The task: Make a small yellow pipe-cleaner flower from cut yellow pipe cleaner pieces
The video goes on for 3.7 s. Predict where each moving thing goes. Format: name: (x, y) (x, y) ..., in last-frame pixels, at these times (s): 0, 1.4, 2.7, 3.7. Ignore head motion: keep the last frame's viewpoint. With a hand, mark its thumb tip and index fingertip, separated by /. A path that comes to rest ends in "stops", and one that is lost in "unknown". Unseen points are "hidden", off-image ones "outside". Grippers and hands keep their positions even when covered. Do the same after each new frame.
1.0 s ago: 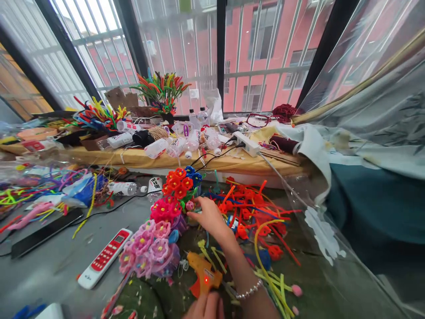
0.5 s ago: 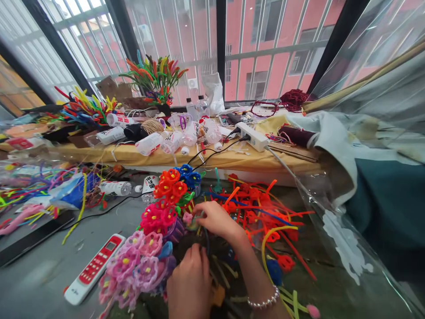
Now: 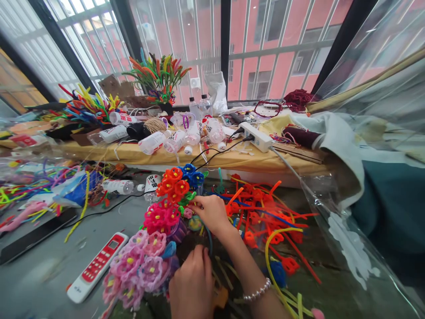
yellow hot glue gun: (218, 293) (206, 288) (207, 307) (207, 307)
left hand: (200, 256)/(205, 258) outside/(234, 316) outside outside
right hand: (190, 206)/(188, 205) (285, 287)/(280, 292) unknown

